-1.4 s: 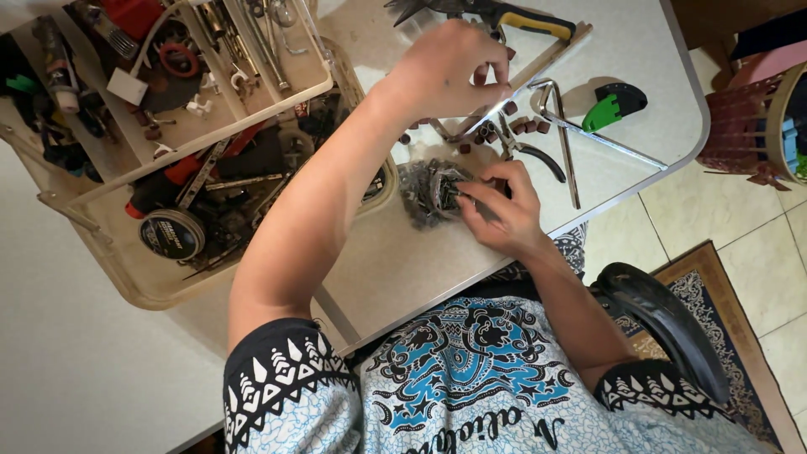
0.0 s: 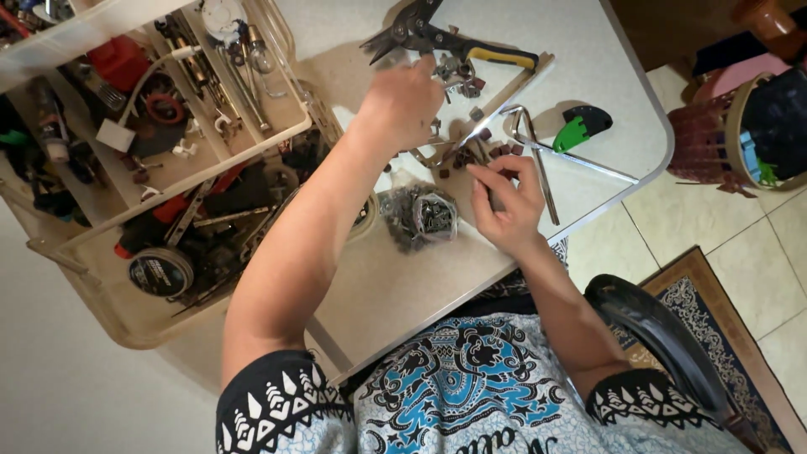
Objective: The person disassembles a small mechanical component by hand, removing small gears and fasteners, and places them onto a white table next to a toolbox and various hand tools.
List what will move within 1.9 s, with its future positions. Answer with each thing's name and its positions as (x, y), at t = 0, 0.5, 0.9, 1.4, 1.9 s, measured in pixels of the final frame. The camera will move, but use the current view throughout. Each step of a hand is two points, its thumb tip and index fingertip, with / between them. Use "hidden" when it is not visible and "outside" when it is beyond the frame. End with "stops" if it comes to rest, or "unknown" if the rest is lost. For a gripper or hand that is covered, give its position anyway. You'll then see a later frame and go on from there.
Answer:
small silver metal parts: hidden (467, 154) (471, 127) (420, 51) hidden
left hand: (417, 117)/(424, 102) (449, 168)/(453, 154) (454, 152)/(478, 124) (411, 61)/(411, 42) (260, 118)/(260, 107)
right hand: (479, 181)/(474, 166) (478, 178)/(482, 156) (473, 173)/(482, 153) (482, 168)/(486, 145) (478, 168)/(476, 148)

